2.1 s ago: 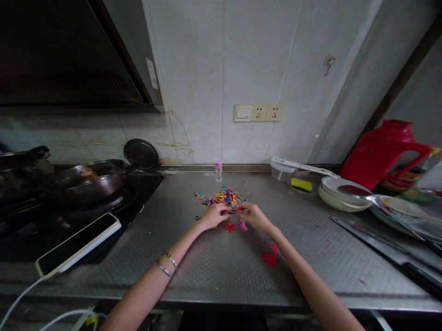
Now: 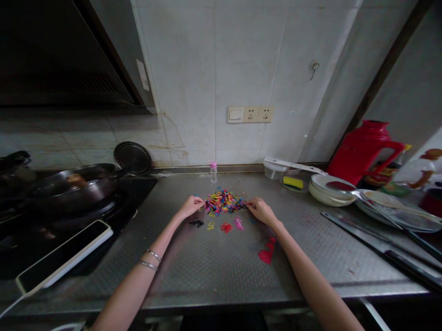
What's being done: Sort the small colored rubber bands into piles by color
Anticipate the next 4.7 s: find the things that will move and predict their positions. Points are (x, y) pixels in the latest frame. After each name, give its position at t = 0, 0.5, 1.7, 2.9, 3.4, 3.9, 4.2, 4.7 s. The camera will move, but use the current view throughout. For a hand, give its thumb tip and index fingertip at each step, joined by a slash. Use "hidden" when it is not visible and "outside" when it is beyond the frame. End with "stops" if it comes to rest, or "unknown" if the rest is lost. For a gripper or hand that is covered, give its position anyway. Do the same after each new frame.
black rubber band: (244, 205) (244, 205) (195, 220) hidden hidden hidden hidden hidden
yellow rubber band: hidden hidden (200, 202) (211, 214) (212, 223) hidden hidden hidden
red rubber band: hidden hidden hidden hidden hidden (214, 212) (215, 213) (228, 213)
left hand: (206, 203)/(206, 206) (204, 202)/(205, 205) (200, 201)/(201, 205) (210, 215)/(211, 218) (211, 223)/(211, 226) (214, 215)/(215, 215) (214, 215)/(215, 218) (227, 214)/(229, 216)
right hand: (249, 205)/(246, 206) (248, 207)/(246, 208) (201, 223)/(196, 222) (236, 211)/(232, 209) (235, 211)/(233, 211) (238, 206)/(236, 206) (244, 203)/(241, 204) (249, 201)/(246, 202)

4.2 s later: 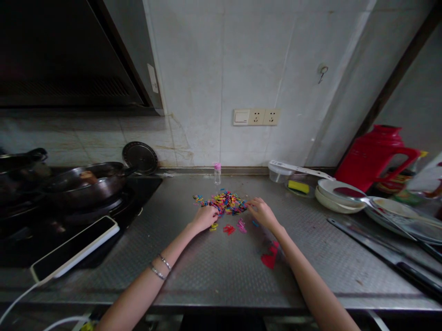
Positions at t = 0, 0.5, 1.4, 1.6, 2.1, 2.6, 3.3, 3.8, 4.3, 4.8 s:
red rubber band: (218, 214) (231, 215) hidden hidden hidden hidden hidden hidden hidden hidden
black rubber band: hidden hidden (249, 207) (249, 207) (234, 211) (201, 222) hidden hidden hidden hidden
yellow rubber band: hidden hidden hidden hidden (207, 200) (204, 203) (204, 208) (213, 225) hidden hidden
left hand: (217, 216)/(219, 219) (230, 215)/(232, 218) (219, 199)/(220, 203) (212, 199)/(214, 201) (206, 200)/(208, 202) (204, 202)/(204, 204) (204, 208)/(204, 209) (212, 227)/(213, 226) (212, 208)/(212, 210) (208, 204)/(208, 206)
right hand: (248, 206)/(245, 206) (253, 204)/(250, 204) (252, 208)/(249, 208) (252, 208)/(250, 208) (236, 212)/(233, 213) (205, 226)/(200, 225) (242, 205)/(237, 203) (239, 212)/(236, 212) stops

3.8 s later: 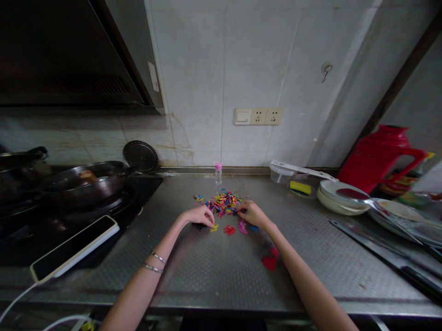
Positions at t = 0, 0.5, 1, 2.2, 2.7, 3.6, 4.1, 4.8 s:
black rubber band: hidden hidden hidden hidden (226, 212) (218, 205) (210, 201) (204, 211)
left hand: (213, 228)/(213, 226) (213, 209)/(212, 211) (209, 204)/(209, 206) (209, 203)/(208, 205) (228, 219)/(231, 210) (216, 207)/(220, 206) (208, 201)/(210, 201) (204, 211)/(205, 212)
right hand: (240, 213)/(237, 213) (240, 213)/(238, 213) (241, 214)/(237, 212) (238, 214)/(238, 214) (228, 214)/(227, 214) (232, 211)/(229, 209) (227, 212)/(223, 211) (209, 211)/(206, 212)

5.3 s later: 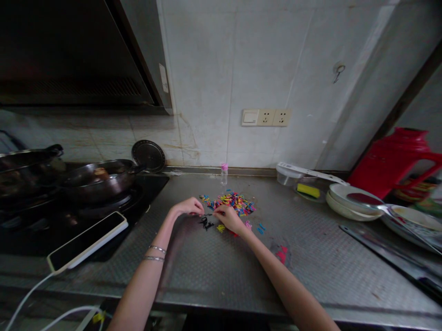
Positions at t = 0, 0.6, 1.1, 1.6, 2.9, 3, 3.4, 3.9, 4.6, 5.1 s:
pink rubber band: hidden hidden hidden hidden (239, 210) (234, 213) (227, 220) (248, 225) hidden hidden
red rubber band: hidden hidden hidden hidden hidden hidden (223, 214) (224, 215) (231, 227) hidden
left hand: (202, 214)/(203, 216) (205, 209)/(207, 210) (219, 216)/(219, 215) (213, 212)/(214, 215) (217, 209)/(216, 211) (218, 211)/(218, 213) (223, 216)/(223, 215) (225, 216)/(225, 218) (229, 226)/(230, 226) (224, 215)/(225, 217)
right hand: (214, 214)/(213, 216) (219, 210)/(215, 211) (247, 211)/(243, 210) (248, 211)/(243, 210) (241, 214)/(240, 214) (234, 218)/(233, 218) (228, 230)/(225, 225) (251, 231)/(246, 229) (247, 222)/(241, 219) (235, 213)/(236, 212)

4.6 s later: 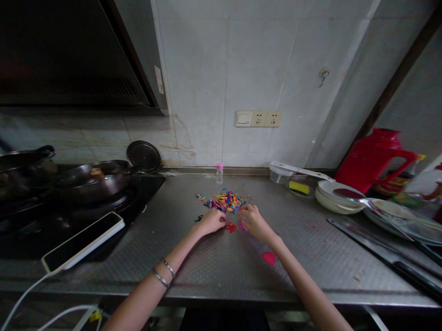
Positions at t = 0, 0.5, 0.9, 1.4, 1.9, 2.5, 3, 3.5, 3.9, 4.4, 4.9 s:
red rubber band: hidden hidden hidden (221, 213) (223, 212) (230, 221) hidden hidden hidden hidden hidden
left hand: (225, 222)/(226, 223) (220, 212)/(221, 215) (218, 213)/(220, 215) (219, 214)/(221, 216) (222, 214)/(223, 216) (229, 221)/(229, 222) (223, 211)/(223, 214) (225, 211)/(226, 213) (234, 213)/(234, 212) (233, 211)/(234, 213) (232, 209)/(233, 212)
right hand: (241, 219)/(236, 216) (230, 210)/(231, 210) (232, 209)/(232, 210) (233, 219)/(232, 221) (239, 210)/(236, 213) (233, 213)/(231, 212) (235, 207)/(232, 209) (246, 215)/(244, 218) (246, 215)/(243, 215) (250, 213)/(246, 213) (252, 212)/(248, 212)

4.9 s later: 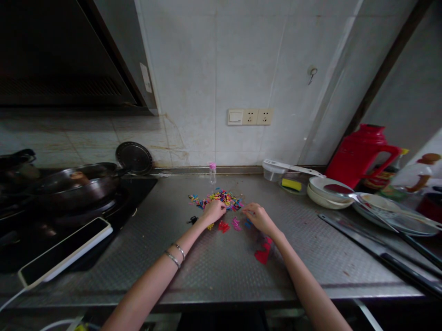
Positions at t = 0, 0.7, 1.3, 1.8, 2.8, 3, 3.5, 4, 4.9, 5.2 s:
blue rubber band: (226, 210) (248, 220) hidden hidden hidden hidden hidden hidden hidden hidden
pink rubber band: hidden hidden hidden hidden (188, 203) (189, 204) (190, 203) (224, 212) hidden hidden
left hand: (225, 209)/(226, 212) (246, 221)/(248, 217) (196, 202)/(199, 203) (193, 203)/(196, 204) (187, 205)/(189, 204) (188, 206)/(189, 205) (189, 204)/(190, 205) (223, 212)/(225, 215) (202, 204)/(204, 207) (198, 202)/(200, 205)
right hand: (244, 212)/(241, 212) (252, 208)/(249, 208) (251, 210)/(248, 209) (243, 205)/(239, 201) (239, 210)/(235, 210) (240, 209)/(235, 208) (241, 208)/(236, 207) stops

